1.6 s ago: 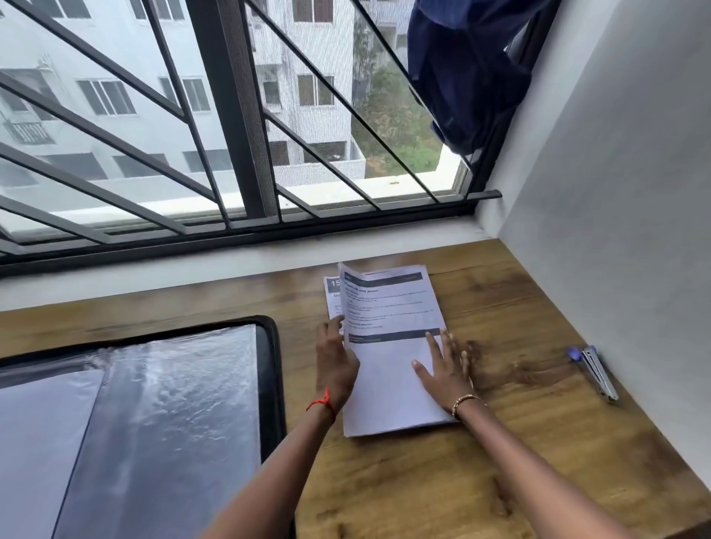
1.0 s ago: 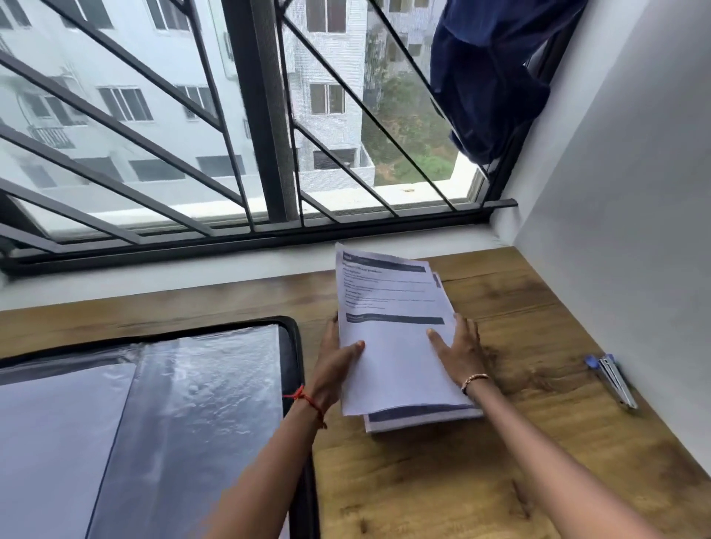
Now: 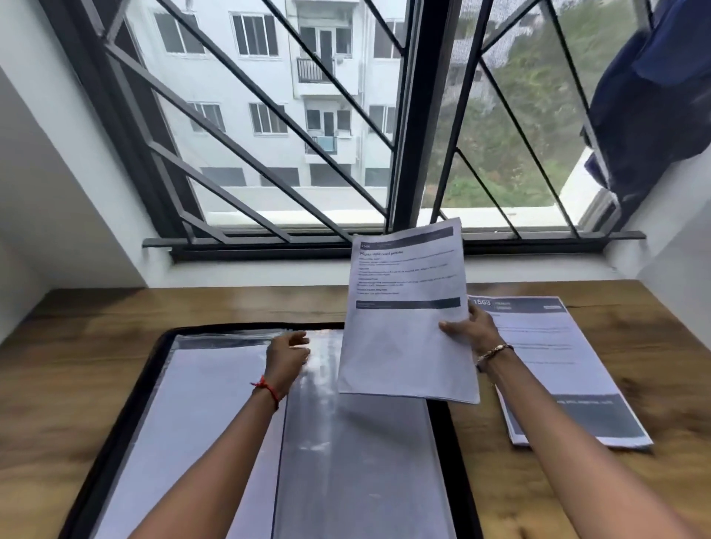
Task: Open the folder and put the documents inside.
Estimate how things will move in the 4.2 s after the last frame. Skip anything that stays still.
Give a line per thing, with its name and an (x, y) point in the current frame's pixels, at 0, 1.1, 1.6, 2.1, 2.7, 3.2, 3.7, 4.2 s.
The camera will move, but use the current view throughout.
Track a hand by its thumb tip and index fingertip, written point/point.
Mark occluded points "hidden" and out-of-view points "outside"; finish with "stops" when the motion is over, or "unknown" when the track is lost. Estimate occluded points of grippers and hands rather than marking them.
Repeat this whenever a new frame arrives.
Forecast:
printed document with two thin dark stripes: (408, 315) (357, 253) (321, 259) (322, 263) (346, 289) (349, 327) (356, 346) (359, 358)
clear plastic sleeve: (358, 445) (359, 421) (357, 415) (359, 416) (363, 410) (364, 414) stops
left hand: (305, 353)/(306, 336) (308, 347)/(310, 349) (312, 335)/(314, 335) (371, 333)/(366, 332) (383, 321)/(382, 319) (369, 331)/(364, 317) (352, 331)/(353, 330) (350, 339)/(354, 329)
right hand: (438, 329)/(444, 307) (393, 272)/(394, 249) (357, 268)/(348, 246) (356, 277)/(353, 260) (376, 304)/(374, 295) (389, 292)/(389, 293) (402, 320)/(398, 320) (385, 300)/(388, 287)

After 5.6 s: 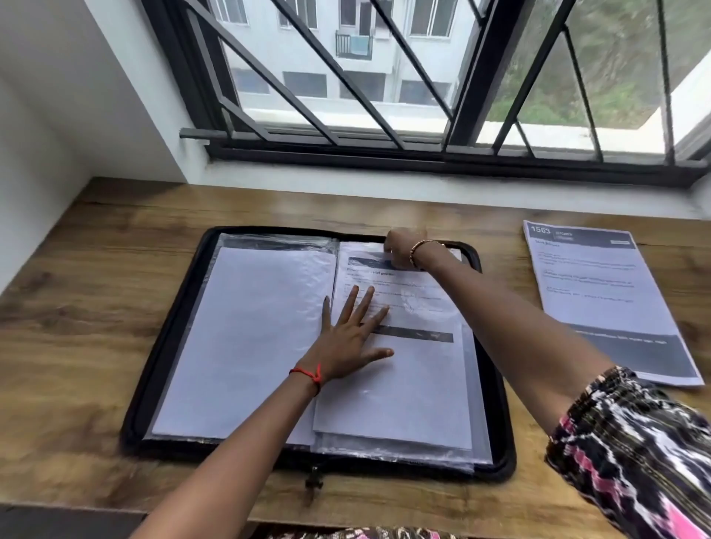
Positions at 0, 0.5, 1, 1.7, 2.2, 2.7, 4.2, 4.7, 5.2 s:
printed document with two thin dark stripes: (397, 342) (403, 354) (402, 352) (402, 352) (402, 352) (402, 352) (402, 352) (391, 350) (344, 339)
clear plastic sleeve: (400, 347) (400, 347) (400, 347) (400, 347) (400, 347) (400, 347) (402, 348) (393, 350) (345, 336)
left hand: (393, 348)/(387, 300) (408, 367)/(394, 308) (355, 313)/(355, 290) (348, 321)/(342, 294) (343, 320)/(335, 287) (349, 324)/(344, 295) (350, 325)/(345, 297) (352, 321)/(344, 294) (302, 248)/(322, 255)
right hand: (396, 252)/(392, 259) (399, 258)/(396, 267) (368, 278)/(371, 248) (399, 295)/(421, 268) (342, 332)/(358, 305) (404, 366)/(420, 322) (459, 344)/(467, 337) (448, 332)/(445, 320) (324, 286)/(334, 271)

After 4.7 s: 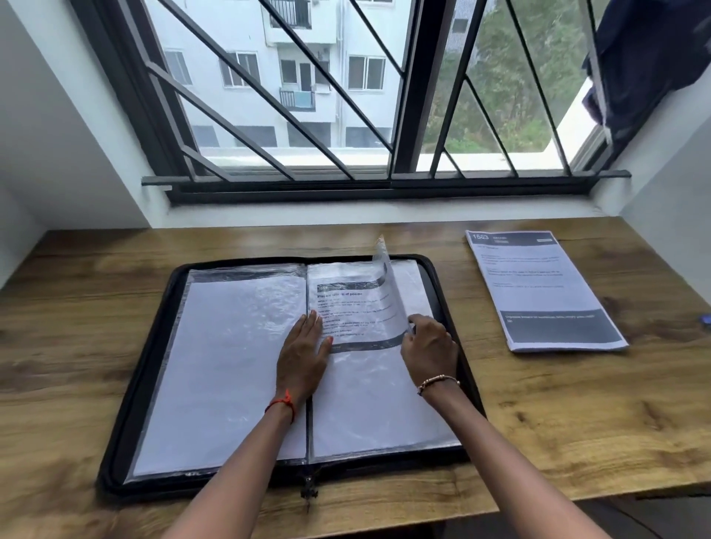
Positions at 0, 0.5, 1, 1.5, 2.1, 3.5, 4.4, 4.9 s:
printed document with two thin dark stripes: (367, 356) (325, 344) (231, 368) (229, 361) stops
printed document headed 1563: (539, 289) (539, 289) (539, 289) (539, 289) (539, 289) (553, 287) (427, 279) (398, 291)
clear plastic sleeve: (369, 356) (325, 342) (231, 365) (229, 357) stops
left hand: (327, 334)/(317, 310) (276, 265)/(294, 272) (187, 329)/(179, 286) (213, 342)/(186, 322) (335, 276)/(325, 259) (517, 293)/(529, 269) (380, 287)/(380, 252) (334, 302)/(343, 270)
right hand: (414, 328)/(411, 319) (299, 296)/(307, 283) (262, 323)/(265, 311) (272, 369)/(277, 322) (395, 318)/(396, 305) (563, 298)/(581, 281) (458, 275)/(457, 266) (433, 289)/(432, 276)

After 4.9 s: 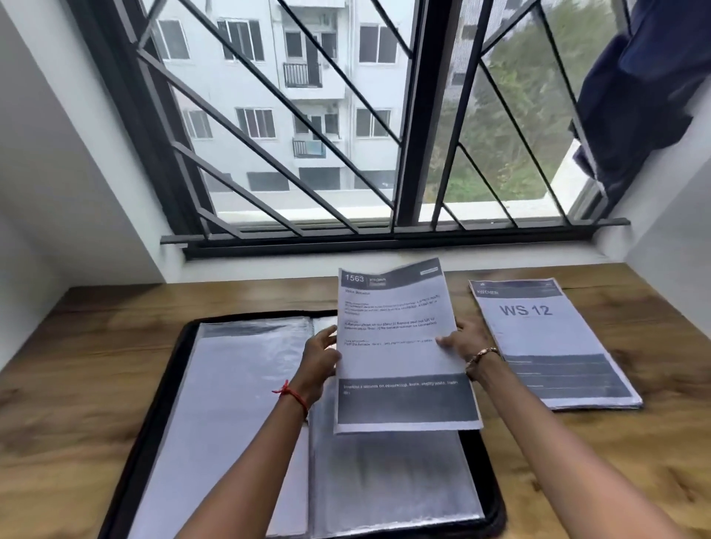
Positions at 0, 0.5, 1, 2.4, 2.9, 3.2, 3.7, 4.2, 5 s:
printed document headed 1563: (402, 347) (415, 303) (418, 295) (369, 217) (337, 240) (335, 249) (339, 254) (363, 297) (370, 326)
clear plastic sleeve: (391, 467) (391, 467) (381, 417) (382, 395) (382, 386) (383, 387) (384, 389) (381, 385) (379, 385)
left hand: (338, 359)/(347, 326) (324, 332)/(325, 317) (340, 325)/(336, 315) (346, 325)/(347, 321) (374, 315)/(366, 317) (393, 314)/(391, 315) (404, 305)/(409, 303) (407, 296)/(410, 296) (360, 332)/(361, 324)
right hand: (437, 344)/(437, 329) (449, 305)/(453, 288) (449, 300)/(453, 286) (408, 220)/(407, 193) (368, 239)/(357, 222) (366, 249)/(358, 233) (369, 256)/(367, 240) (399, 291)/(391, 287) (341, 277)/(343, 266)

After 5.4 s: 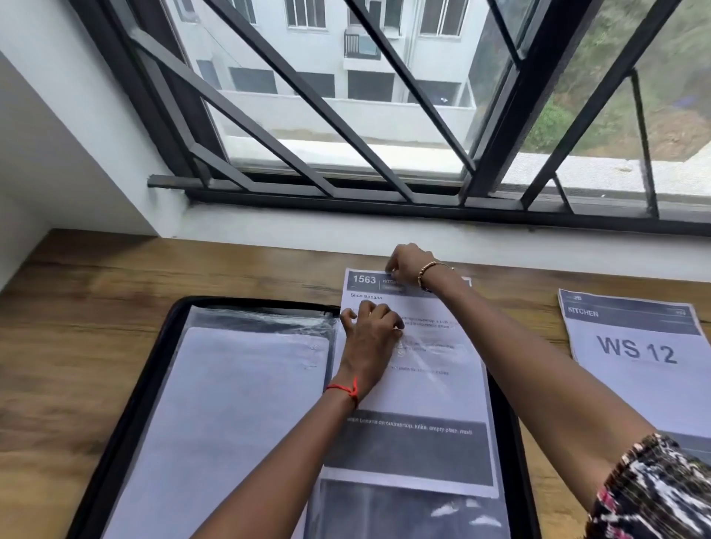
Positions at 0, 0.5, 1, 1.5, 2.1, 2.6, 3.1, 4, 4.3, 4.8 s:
printed document headed 1563: (411, 376) (410, 440) (409, 482) (414, 495) (414, 495) (414, 495) (413, 484) (277, 487) (212, 502) (233, 451)
clear plastic sleeve: (411, 422) (410, 463) (412, 477) (412, 477) (412, 477) (412, 477) (412, 469) (281, 470) (217, 486) (236, 442)
left hand: (394, 337)/(400, 332) (392, 340)/(392, 322) (363, 399)/(354, 365) (365, 441)/(358, 386) (391, 472)/(369, 408) outside/(445, 507) outside (221, 374)/(267, 347) (141, 376)/(207, 365) (204, 407)/(174, 366)
right hand: (394, 272)/(386, 272) (399, 311)/(394, 310) (397, 335)/(388, 310) (359, 375)/(370, 334) (453, 493)/(484, 432) (472, 481)/(493, 471) (476, 468)/(483, 456) (254, 386)/(276, 346) (138, 391)/(159, 382) (257, 444)/(283, 387)

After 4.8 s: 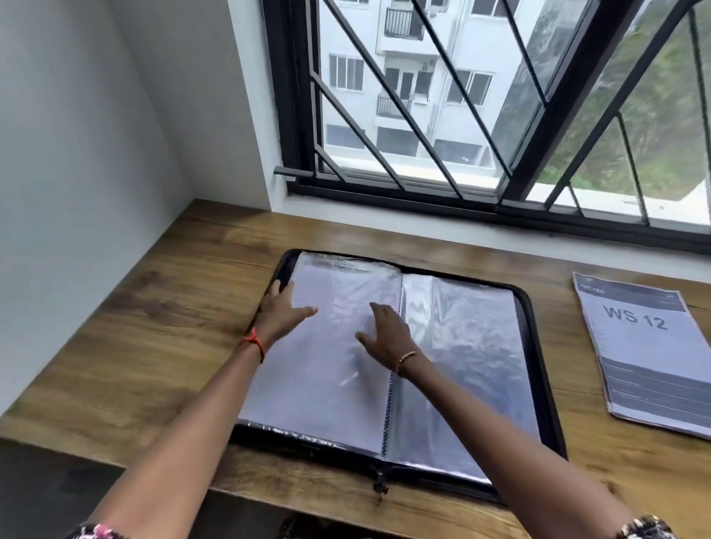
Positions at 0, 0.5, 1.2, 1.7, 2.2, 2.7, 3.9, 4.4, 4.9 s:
printed document headed 1563: (324, 356) (318, 338) stops
WS 12 kitchen document: (655, 349) (655, 349) (655, 349) (651, 358) (594, 310) (510, 282) (509, 262) (518, 260) (540, 220)
clear plastic sleeve: (324, 352) (317, 335) stops
left hand: (321, 306)/(295, 284) (395, 313)/(373, 290) (598, 334)/(584, 331) (616, 337)/(615, 322) (544, 301)/(546, 278) (457, 269)/(460, 264) (431, 283)/(426, 276) (425, 277)/(425, 277) (438, 272)/(439, 275)
right hand: (357, 331)/(373, 302) (471, 344)/(480, 327) (688, 361)/(708, 355) (683, 347)/(692, 356) (627, 310)/(628, 309) (541, 290)/(547, 270) (550, 272)/(544, 262) (561, 271)/(553, 261) (574, 238)/(574, 229)

